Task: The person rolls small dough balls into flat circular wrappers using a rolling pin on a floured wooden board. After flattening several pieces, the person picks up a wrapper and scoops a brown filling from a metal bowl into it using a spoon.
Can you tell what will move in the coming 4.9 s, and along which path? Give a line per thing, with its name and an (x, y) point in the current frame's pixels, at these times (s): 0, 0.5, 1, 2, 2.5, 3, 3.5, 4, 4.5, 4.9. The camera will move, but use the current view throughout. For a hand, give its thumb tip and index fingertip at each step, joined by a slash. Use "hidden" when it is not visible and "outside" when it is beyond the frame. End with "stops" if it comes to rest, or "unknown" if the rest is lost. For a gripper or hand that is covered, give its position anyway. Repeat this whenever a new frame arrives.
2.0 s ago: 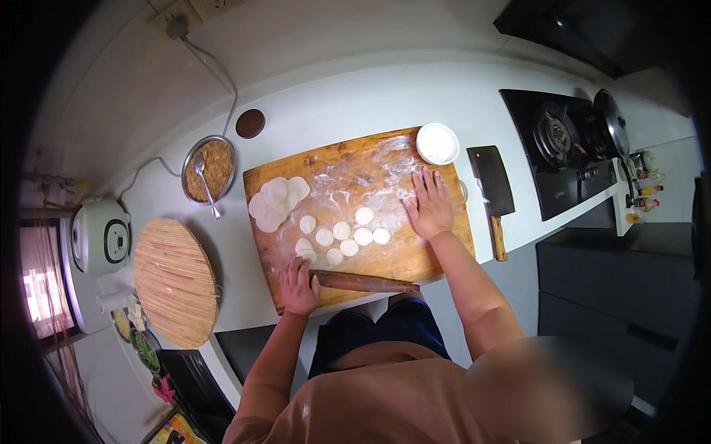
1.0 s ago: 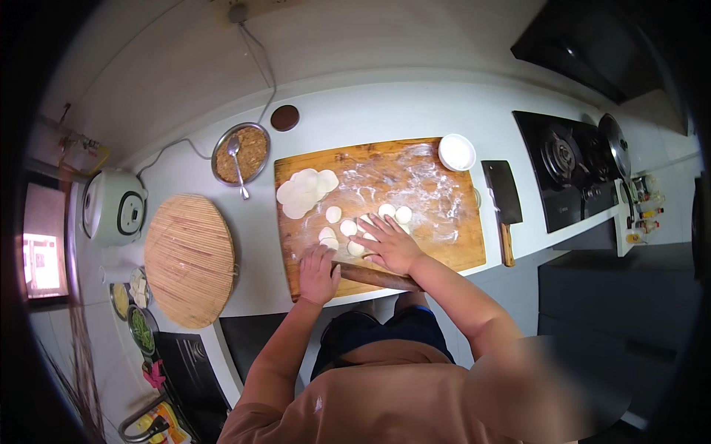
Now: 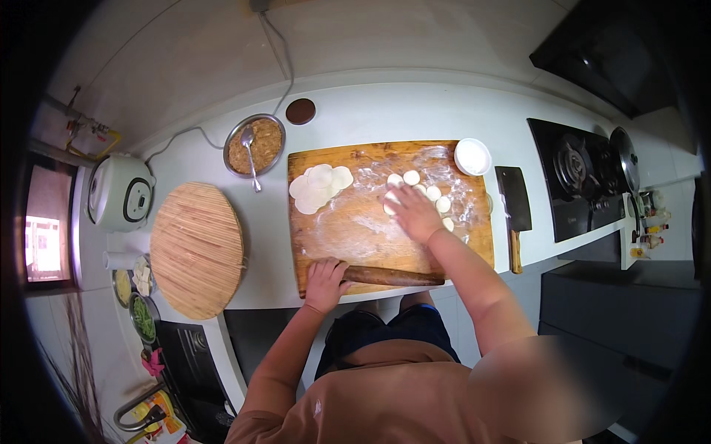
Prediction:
wooden rolling pin: (380, 275) (378, 271) (373, 270) (384, 247) (387, 265) (386, 276) (384, 260) (384, 263) (382, 263) (388, 252)
white dough piece: (447, 224) (436, 232) (384, 253) (380, 254) (381, 250) (380, 240) (382, 251) stops
left hand: (349, 284)/(345, 263) (347, 279)/(341, 259) (351, 280)/(346, 260) (362, 254)/(347, 223) (370, 252)/(365, 233) (379, 250)/(377, 241) (359, 269)/(358, 237) (356, 270)/(353, 238) (356, 273)/(357, 240) (374, 242)/(369, 221)
right hand: (395, 215)/(381, 197) (436, 240)/(438, 228) (406, 256)/(405, 247) (393, 248)/(397, 216) (401, 278)/(402, 250) (406, 283)/(399, 268) (399, 268)/(399, 242) (390, 280)/(395, 246) (392, 284)/(403, 249) (400, 260)/(415, 228)

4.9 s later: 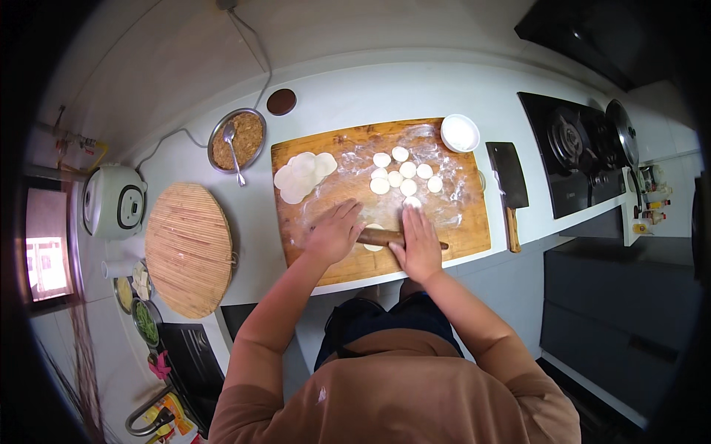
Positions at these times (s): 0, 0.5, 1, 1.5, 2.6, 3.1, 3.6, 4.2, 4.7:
wooden rolling pin: (379, 236) (377, 265) (373, 270) (371, 267) (356, 232) (355, 239) (361, 250) (366, 261) (363, 266)
white dough piece: (373, 236) (372, 238) (345, 234) (360, 246) (356, 242) (355, 243) (357, 242) (361, 241) (352, 247)
left hand: (363, 227)/(358, 206) (369, 232)/(366, 227) (337, 245)/(341, 236) (352, 260)/(365, 233) (337, 237)/(323, 205) (332, 255)/(315, 226) (343, 272)/(330, 240) (359, 237)/(357, 220) (327, 258)/(320, 247)
right hand: (392, 244)/(406, 210) (397, 271)/(391, 254) (396, 275)/(388, 258) (393, 269)/(381, 253) (370, 226)/(375, 190) (362, 238)/(358, 202) (376, 258)/(375, 223) (390, 268)/(381, 246) (385, 273)/(376, 256)

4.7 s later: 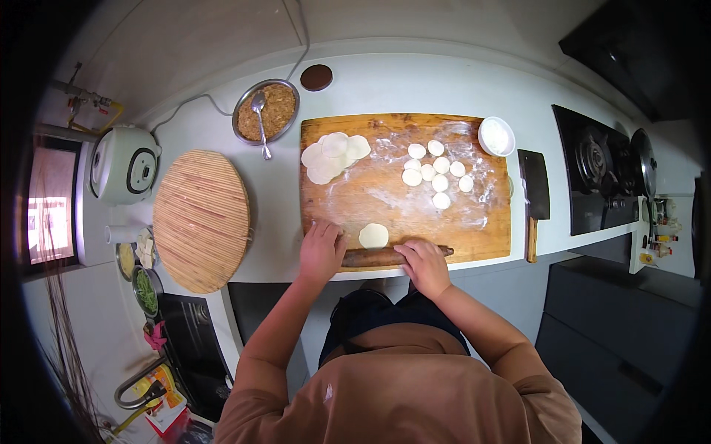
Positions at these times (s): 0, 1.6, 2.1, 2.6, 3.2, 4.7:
wooden rolling pin: (382, 256) (388, 247) (399, 244) (405, 247) (398, 247) (385, 247)
white dough piece: (373, 235) (376, 243) (367, 176) (335, 147) stops
white dough piece: (412, 178) (412, 178) (412, 178) (409, 178) (399, 196) (382, 216)
left hand: (347, 244)/(340, 232) (381, 232)/(381, 231) (363, 176)/(364, 160) (398, 210)/(410, 189) (387, 219)/(399, 197) (377, 219)/(373, 213)
right hand: (404, 266)/(397, 248) (406, 249)/(399, 238) (421, 247)/(414, 237) (426, 250)/(419, 239) (420, 250)/(412, 239) (408, 253)/(400, 238)

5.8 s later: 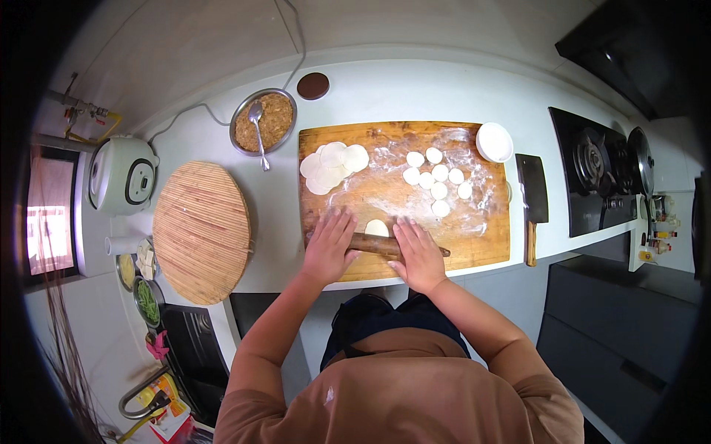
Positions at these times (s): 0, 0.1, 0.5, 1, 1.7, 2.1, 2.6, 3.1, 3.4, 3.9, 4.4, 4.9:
wooden rolling pin: (379, 244) (379, 237) (378, 235) (381, 262) (379, 266) (390, 260) (373, 225) (379, 236) (381, 232) (381, 269) (370, 248) (370, 251)
white dough piece: (377, 231) (377, 230) (376, 232) (374, 235) (343, 233) (375, 236) (374, 233) (376, 233) (379, 233) (377, 240) (370, 246) (369, 245)
left hand: (355, 249)/(353, 213) (356, 239)/(352, 205) (359, 229)/(358, 200) (372, 228)/(372, 221) (344, 256)/(350, 224) (363, 250)/(371, 219) (346, 221)/(336, 188) (352, 236)/(350, 200) (358, 225)/(356, 193) (365, 251)/(376, 228) (349, 248)/(345, 217) (354, 247)/(350, 225)
right hand: (391, 259)/(397, 221) (391, 248)/(398, 211) (394, 245)/(402, 210) (403, 266)/(393, 251) (403, 268)/(391, 254) (412, 264)/(401, 248) (388, 219)/(392, 188) (391, 245)/(403, 210) (399, 235)/(413, 201) (403, 276)/(391, 260) (387, 253)/(384, 228) (387, 262)/(391, 229)

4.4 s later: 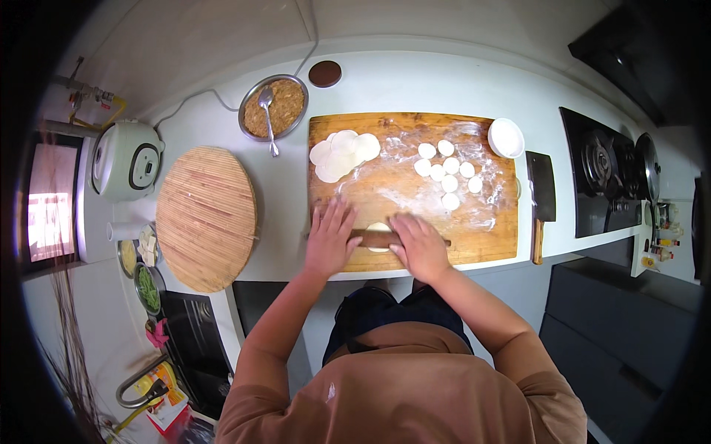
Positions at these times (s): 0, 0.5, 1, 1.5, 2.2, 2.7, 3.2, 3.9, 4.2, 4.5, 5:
wooden rolling pin: (378, 239) (377, 242) (388, 262) (402, 254) (401, 262) (401, 263) (404, 262) (392, 239) (386, 213) (386, 230) (383, 219)
white dough piece: (378, 236) (377, 235) (377, 239) (364, 148) stops
white dough piece: (423, 166) (423, 166) (423, 166) (423, 166) (393, 207) hidden hidden (386, 223) stops
left hand: (356, 238)/(353, 206) (361, 237)/(358, 215) (377, 228)/(375, 224) (369, 150)/(368, 138) (385, 212)/(391, 189) (417, 215)/(426, 186) (416, 197)/(417, 169) (357, 244)/(359, 214) (361, 213)/(351, 181) (359, 237)/(354, 203) (359, 218)/(354, 191)
right hand: (394, 244)/(392, 219) (394, 254)/(399, 220) (411, 268)/(402, 255) (427, 264)/(418, 247) (425, 267)/(417, 251) (422, 267)/(411, 253) (425, 266)/(416, 253) (417, 251)/(409, 231) (400, 215)/(408, 183) (400, 242)/(405, 205) (397, 225)/(407, 189)

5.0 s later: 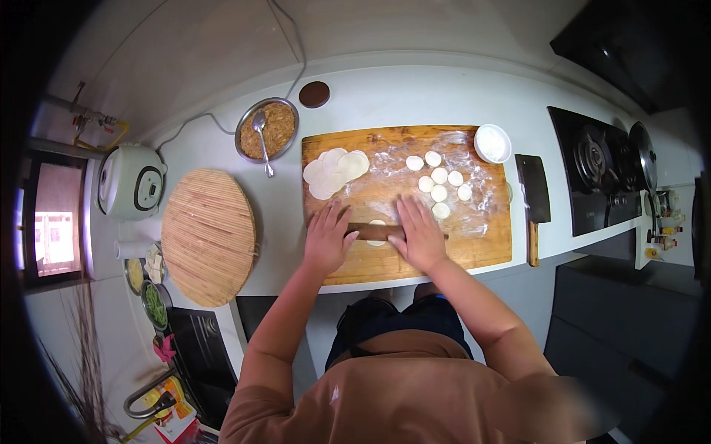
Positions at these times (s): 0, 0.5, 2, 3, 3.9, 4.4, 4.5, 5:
wooden rolling pin: (377, 232) (384, 265) (383, 222) (391, 259) (383, 233) (385, 233) (386, 242) (382, 268)
white dough piece: (377, 232) (374, 237) (387, 233) (393, 232) (382, 241) stops
left hand: (354, 232)/(348, 206) (376, 233)/(379, 226) (360, 234)/(344, 202) (387, 245)/(395, 229) (359, 224)/(355, 193) (363, 227)/(362, 199) (362, 238)/(361, 211) (384, 237)/(383, 228)
right hand: (391, 237)/(399, 201) (403, 267)/(393, 253) (393, 222)/(400, 186) (409, 268)/(402, 249) (397, 233)/(406, 200) (398, 235)/(415, 201) (398, 249)/(413, 214) (406, 278)/(394, 260)

